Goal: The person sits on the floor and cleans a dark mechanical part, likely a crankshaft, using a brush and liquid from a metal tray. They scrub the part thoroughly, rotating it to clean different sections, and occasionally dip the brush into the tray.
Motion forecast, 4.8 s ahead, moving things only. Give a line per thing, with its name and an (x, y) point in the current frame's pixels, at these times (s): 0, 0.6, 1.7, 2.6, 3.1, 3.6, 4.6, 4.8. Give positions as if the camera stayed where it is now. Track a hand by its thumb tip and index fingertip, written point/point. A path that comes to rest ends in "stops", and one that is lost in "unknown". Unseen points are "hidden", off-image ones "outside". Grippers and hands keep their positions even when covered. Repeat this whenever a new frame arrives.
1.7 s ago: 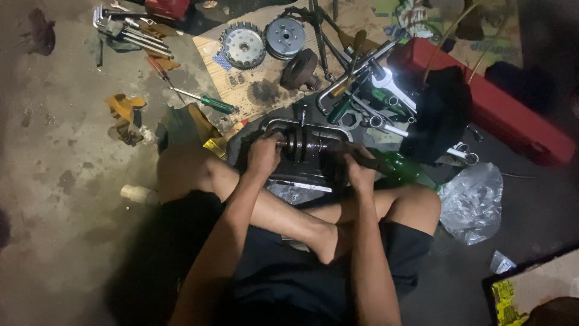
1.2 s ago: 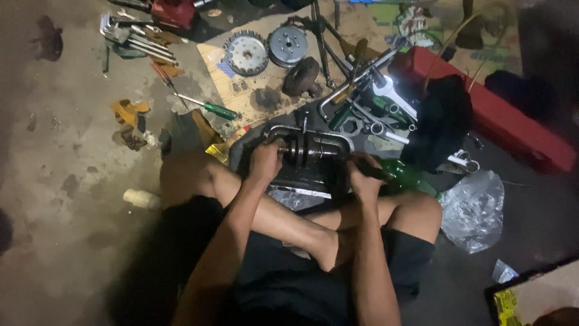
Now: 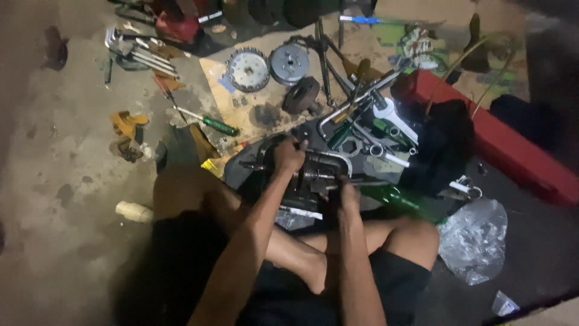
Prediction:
dark metal crankshaft: (300, 174) (306, 177) (295, 168) (294, 164) (295, 168) (299, 174) (304, 169) (302, 164)
dark cleaning brush: (344, 194) (367, 187) (345, 152) (347, 155) (349, 166) (350, 165) (350, 183) (337, 181)
left hand: (304, 142)/(297, 144) (303, 127)/(300, 133) (284, 122)/(286, 132) (272, 139)/(277, 143) (271, 138)/(270, 137) (303, 180)/(313, 161) (304, 168)/(302, 152) (303, 160)/(298, 145)
right hand: (334, 167)/(337, 178) (345, 172)/(366, 183) (313, 162)/(324, 158) (312, 168)/(318, 162) (322, 163)/(327, 164) (319, 167)/(325, 162) (332, 178)/(338, 176) (323, 177)/(328, 174)

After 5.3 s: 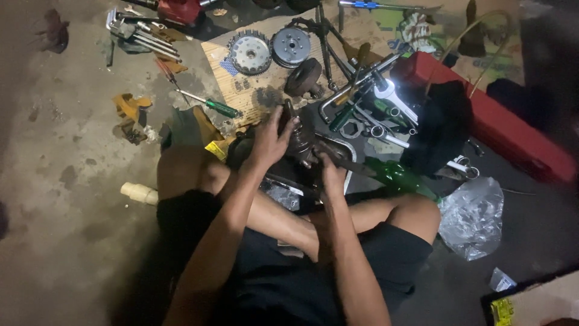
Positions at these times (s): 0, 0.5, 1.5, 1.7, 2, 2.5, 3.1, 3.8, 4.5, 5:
dark cleaning brush: (342, 162) (329, 165) (331, 161) (342, 160) (340, 156) (340, 158) (330, 156) (328, 161) (327, 159) (329, 155)
left hand: (295, 118)/(283, 108) (301, 123)/(284, 108) (292, 121)/(289, 115) (292, 122)/(283, 117) (285, 119)/(282, 118) (300, 121)/(287, 119) (285, 122)/(285, 115) (277, 119)/(278, 117) (286, 120)/(282, 116) (281, 117)/(280, 114)
right hand: (318, 149)/(326, 151) (314, 156)/(325, 155) (322, 158)/(330, 159) (326, 157)/(334, 158) (324, 149)/(335, 148) (323, 153)/(334, 149) (320, 147)/(335, 150) (315, 159)/(326, 154) (315, 152)/(323, 151) (313, 151)/(324, 150)

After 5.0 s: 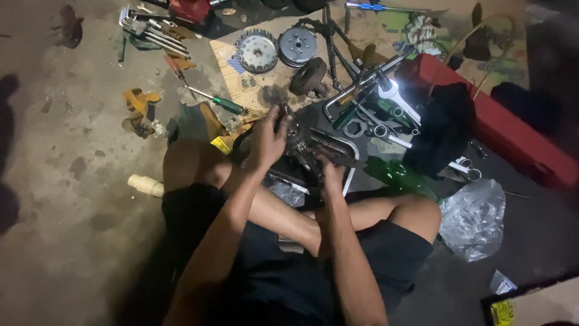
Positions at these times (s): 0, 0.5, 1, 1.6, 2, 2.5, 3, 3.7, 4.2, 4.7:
dark metal crankshaft: (292, 138) (293, 139) (293, 139) (293, 136) (293, 138) (294, 135) (299, 137) (305, 134) stops
left hand: (286, 116)/(286, 114) (293, 117)/(289, 117) (285, 120)/(288, 117) (286, 119)/(287, 117) (287, 119)/(289, 118) (288, 120)/(285, 114) (293, 120)/(291, 112) (301, 122)/(303, 110) (303, 118)/(307, 111) (303, 116)/(300, 106)
right hand: (316, 152)/(328, 151) (317, 145)/(324, 144) (316, 147)/(321, 143) (318, 147)/(322, 140) (321, 153)/(327, 150) (328, 151)/(337, 150) (324, 143)/(334, 148) (331, 148)/(334, 152) (336, 149)/(338, 151) (330, 151)/(338, 148)

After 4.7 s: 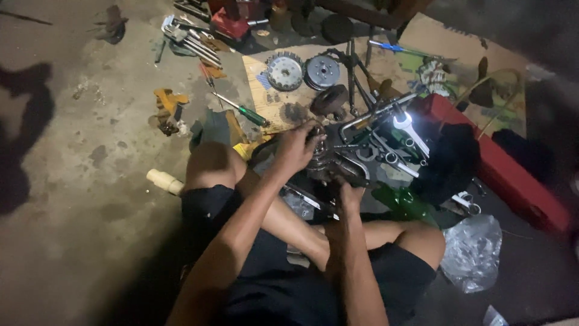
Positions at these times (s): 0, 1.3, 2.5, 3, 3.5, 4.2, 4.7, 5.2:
dark cleaning brush: (342, 182) (343, 185) (365, 168) (369, 152) (370, 157) (372, 161) stops
left hand: (320, 138)/(319, 129) (319, 138)/(321, 129) (331, 144)/(331, 135) (324, 145)/(319, 133) (329, 147)/(329, 134) (332, 152)/(334, 139) stops
right hand: (337, 174)/(344, 172) (338, 180)/(343, 181) (336, 161)/(346, 156) (337, 159)/(349, 149) (338, 163)/(350, 153) (340, 164)/(350, 155) (345, 163)/(356, 154) (340, 166)/(350, 156)

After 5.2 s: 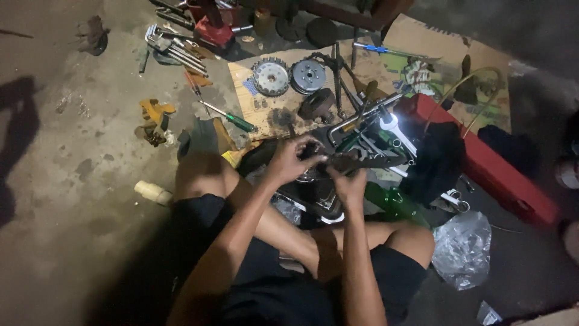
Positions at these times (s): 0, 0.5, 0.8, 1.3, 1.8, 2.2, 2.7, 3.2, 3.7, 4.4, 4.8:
dark cleaning brush: (360, 163) (360, 158) (368, 171) (359, 168) (350, 172) (350, 171) (351, 174) (351, 176) (349, 179) (369, 180) (349, 182)
left hand: (320, 157)/(321, 145) (317, 156)/(319, 146) (305, 145)/(308, 141) (304, 147)/(307, 148) (306, 153)/(308, 151) (306, 153)/(307, 151) (304, 153)/(305, 150) (306, 154)/(306, 150) (303, 152)/(305, 150) (302, 151)/(304, 150) (292, 133)/(299, 150)
right hand: (327, 170)/(337, 160) (328, 165)/(336, 156) (336, 168)/(349, 157) (330, 166)/(344, 156) (332, 175)/(338, 158) (328, 171)/(336, 158) (325, 169)/(338, 158) (332, 165)/(336, 161) (327, 170)/(334, 163) (346, 166)/(355, 161) (343, 155)/(357, 175)

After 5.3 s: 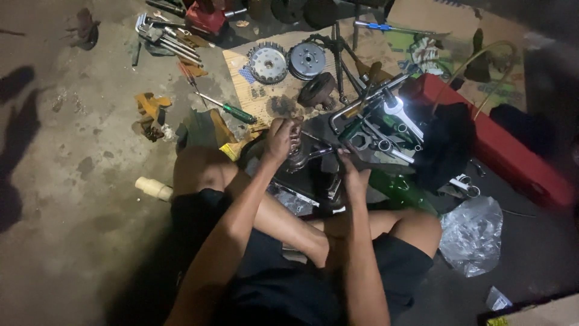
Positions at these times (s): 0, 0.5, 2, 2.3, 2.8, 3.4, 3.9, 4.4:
dark metal crankshaft: (295, 152) (299, 152) (308, 140) (304, 142) (310, 140) (311, 140) (312, 147) (314, 146)
dark cleaning brush: (366, 166) (374, 166) (342, 172) (332, 178) (327, 162) (352, 180) (358, 180) (332, 173)
left hand: (297, 116)/(294, 135) (297, 117)/(299, 139) (306, 102)/(301, 128) (306, 101)/(299, 128) (313, 105)/(313, 131) (319, 102)/(316, 130) (318, 107)/(310, 132) (324, 112)/(318, 134)
right hand: (336, 145)/(347, 148) (340, 155)/(349, 154) (333, 169)/(338, 166) (326, 175)/(331, 172) (323, 160)/(314, 152) (326, 170)/(321, 166) (332, 173)/(330, 169) (322, 173)/(327, 168)

